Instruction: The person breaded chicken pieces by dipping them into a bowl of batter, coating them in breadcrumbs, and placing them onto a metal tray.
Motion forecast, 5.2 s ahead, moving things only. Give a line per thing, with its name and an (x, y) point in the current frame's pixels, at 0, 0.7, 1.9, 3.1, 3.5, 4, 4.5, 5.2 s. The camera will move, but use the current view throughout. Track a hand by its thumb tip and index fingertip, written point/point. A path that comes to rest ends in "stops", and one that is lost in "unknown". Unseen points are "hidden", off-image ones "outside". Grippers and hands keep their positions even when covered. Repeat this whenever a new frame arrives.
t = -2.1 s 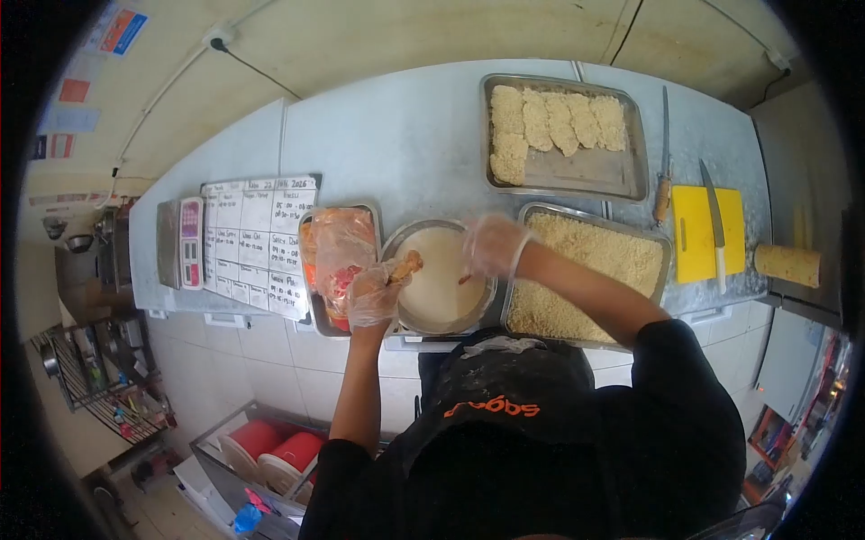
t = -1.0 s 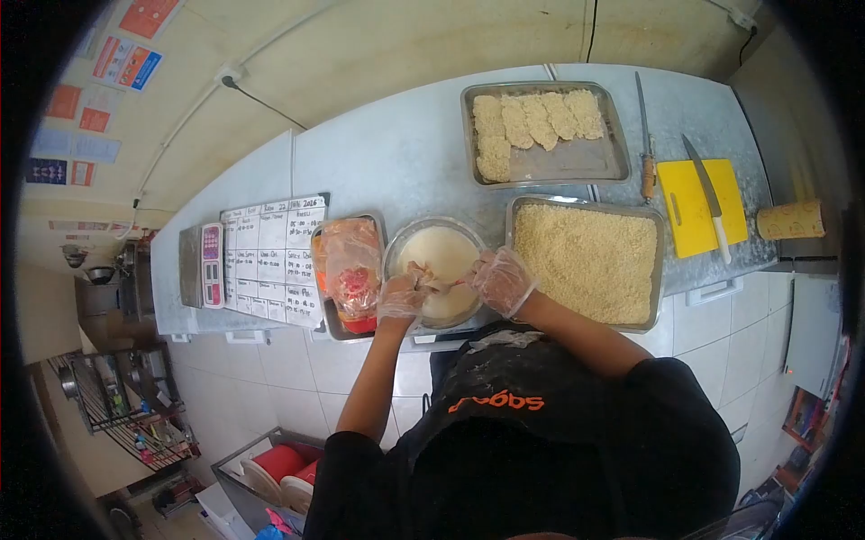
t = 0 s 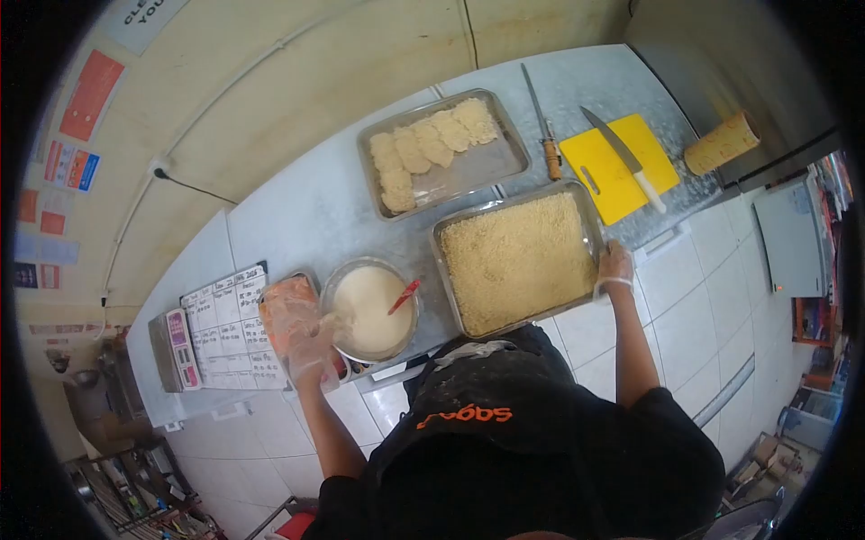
chicken piece: (337, 324) (477, 257) (477, 257) (477, 257) (477, 257) hidden hidden hidden
chicken piece: hidden hidden hidden hidden hidden (323, 361) (355, 342) (357, 328)
left hand: (326, 325)/(323, 329) (411, 304)/(411, 304) (319, 332)/(314, 324) (302, 336)/(297, 330) (290, 352)/(289, 351) (334, 358)/(327, 350) (367, 344)/(360, 338) (362, 327)/(358, 324)
right hand: (601, 250)/(606, 249) (536, 275)/(539, 244) (478, 293)/(465, 254) (540, 287)/(522, 277) (529, 267)/(535, 237) (458, 289)/(456, 247) (491, 280)/(491, 237) (493, 256)/(494, 254)

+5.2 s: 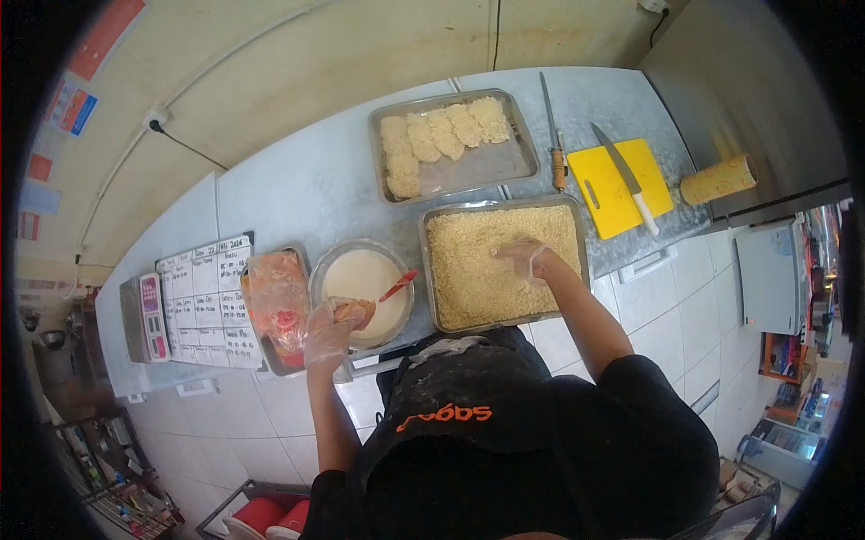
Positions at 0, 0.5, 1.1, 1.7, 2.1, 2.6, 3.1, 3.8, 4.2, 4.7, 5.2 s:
red-handled spoon: (397, 286) (397, 286) (397, 286) (397, 286) (397, 286) (386, 297) (389, 299) (396, 308) (396, 272) stops
chicken piece: hidden (538, 253) (526, 232) (429, 174) stops
chicken piece: (353, 312) (344, 318) (334, 315) (339, 313) (330, 305) (354, 315) (343, 305) (349, 314) (336, 310) (333, 314) (490, 272)
left hand: (359, 311)/(353, 308) (350, 320)/(344, 314) (346, 314)/(335, 310) (348, 311)/(337, 315) (341, 301)/(329, 308) (361, 318)/(357, 320) (363, 327)/(351, 317) (350, 308)/(336, 312) (349, 307)/(333, 311) (335, 309)/(321, 309) (440, 277)/(429, 265)
right hand: (496, 254)/(495, 253) (525, 255)/(534, 242) (540, 230)/(531, 208) (441, 163)/(424, 154) (423, 154)/(410, 139) (398, 291)/(401, 289) (403, 291)/(406, 289) (416, 300)/(417, 296) (526, 246)/(535, 230) (594, 257)/(599, 253) (541, 286)/(557, 261)

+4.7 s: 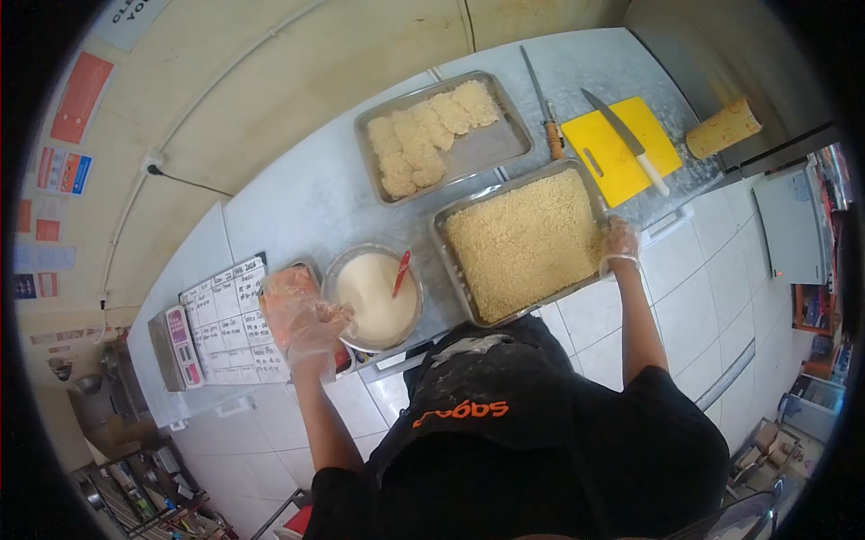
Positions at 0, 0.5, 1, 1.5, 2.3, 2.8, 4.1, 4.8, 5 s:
chicken piece: (341, 321) (493, 258) hidden hidden hidden hidden hidden hidden (507, 237)
chicken piece: hidden hidden hidden hidden hidden (298, 347) (371, 309) (361, 308) (358, 309)
left hand: (344, 316)/(332, 318) (442, 271)/(431, 260) (306, 342)/(304, 338) (321, 323)/(312, 323) (310, 314)/(304, 307) (300, 343)/(299, 334) (377, 318)/(371, 315) (365, 310)/(360, 308) (363, 311)/(360, 310)
right hand: (604, 228)/(609, 223) (553, 265)/(566, 237) (528, 228)/(520, 202) (485, 290)/(466, 252) (490, 269)/(479, 240) (497, 273)/(484, 263) (479, 265)/(478, 220) (497, 234)/(502, 234) (496, 244)/(503, 225)

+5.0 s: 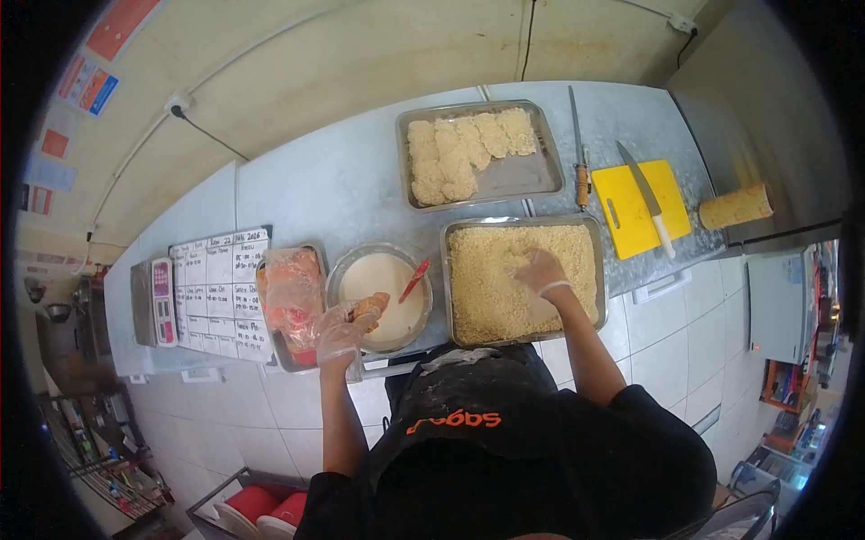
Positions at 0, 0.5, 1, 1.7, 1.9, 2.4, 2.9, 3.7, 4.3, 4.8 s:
red-handled spoon: (414, 281) (414, 281) (414, 281) (403, 296) (404, 295) (404, 310) (418, 312) (420, 284) stops
chicken piece: (522, 267) (546, 268) (494, 173) stops
chicken piece: (369, 308) (366, 317) (360, 320) (351, 304) (373, 330) (367, 311) (363, 310) (421, 295) (496, 277) hidden
left hand: (375, 311)/(369, 308) (370, 316)/(364, 315) (366, 314)/(355, 322) (356, 310)/(350, 310) (378, 325)/(368, 329) (378, 333)/(369, 317) (363, 312)/(359, 310) (427, 301)/(416, 291) (400, 289)/(400, 288) (289, 332)/(284, 329)
right hand: (511, 272)/(520, 255) (554, 263)/(551, 245) (515, 174)/(501, 161) (411, 293)/(414, 288) (416, 288)/(418, 289) (419, 305)/(416, 304) (431, 306)/(439, 304) (608, 280)/(611, 274) (540, 292)/(543, 265) (539, 267)/(532, 239)

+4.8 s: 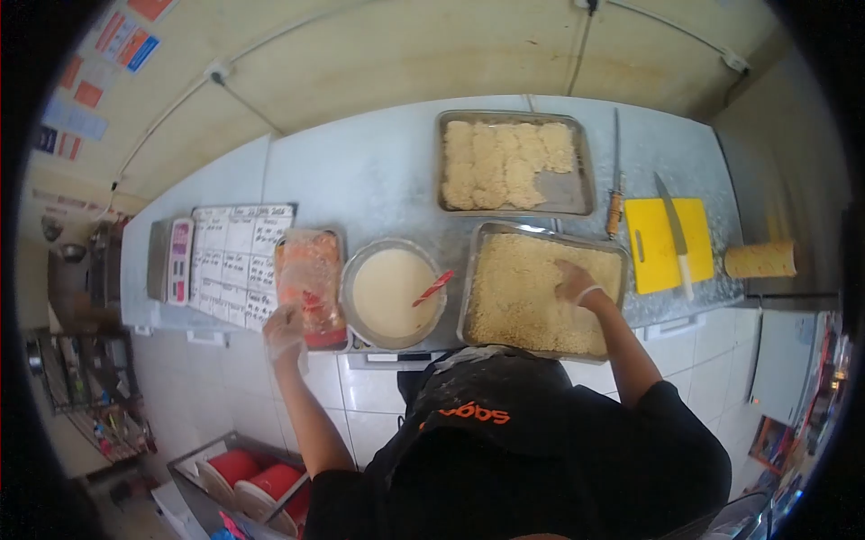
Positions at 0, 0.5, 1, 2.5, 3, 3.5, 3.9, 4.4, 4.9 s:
chicken piece: hidden hidden hidden hidden hidden hidden (531, 282) (560, 297) (557, 182)
chicken piece: hidden hidden hidden (371, 308) (404, 305) (390, 301) (397, 301) (389, 306) (383, 300)
left hand: (298, 314)/(294, 309) (323, 275)/(318, 266) (332, 258)/(326, 241) (374, 305)/(368, 298) (412, 306)/(404, 303) (394, 302)/(390, 293) (401, 305)/(393, 297) (399, 312)/(392, 304) (388, 308)/(381, 298)
right hand: (557, 289)/(554, 259) (487, 306)/(491, 262) (513, 289)/(517, 253) (540, 289)/(544, 268) (494, 293)/(510, 250) (555, 283)/(567, 272) (522, 276)/(536, 269) (570, 303)/(568, 282) (577, 194)/(561, 175)

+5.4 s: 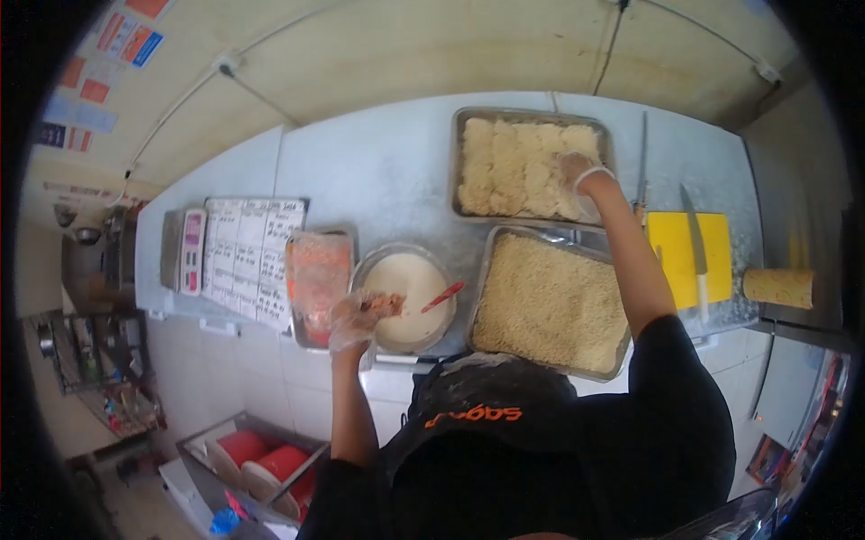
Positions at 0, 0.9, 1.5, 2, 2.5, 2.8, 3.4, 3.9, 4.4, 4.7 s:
chicken piece: (385, 304) (388, 315) (383, 319) (372, 322) (553, 315) (553, 315) hidden hidden hidden hidden
clear plastic bag: (320, 270) (320, 270) (320, 270) (320, 270) (320, 270) (320, 270) (320, 270) (316, 276) (305, 257) (367, 200)
left hand: (390, 308)/(383, 299) (400, 318)/(392, 306) (379, 311)/(368, 313) (372, 317)/(366, 311) (509, 314)/(506, 292) (449, 319)/(444, 301) (321, 321)/(316, 320) (308, 300)/(297, 293) (268, 227)/(264, 228) (313, 224)/(307, 215)
right hand: (554, 184)/(547, 162) (443, 301)/(444, 297) (462, 301)/(462, 278) (626, 336)/(636, 328) (604, 337)/(628, 313) (577, 323)/(587, 296) (583, 304)/(583, 275) (514, 326)/(525, 277) (522, 324)/(535, 274) (521, 323)/(538, 274)

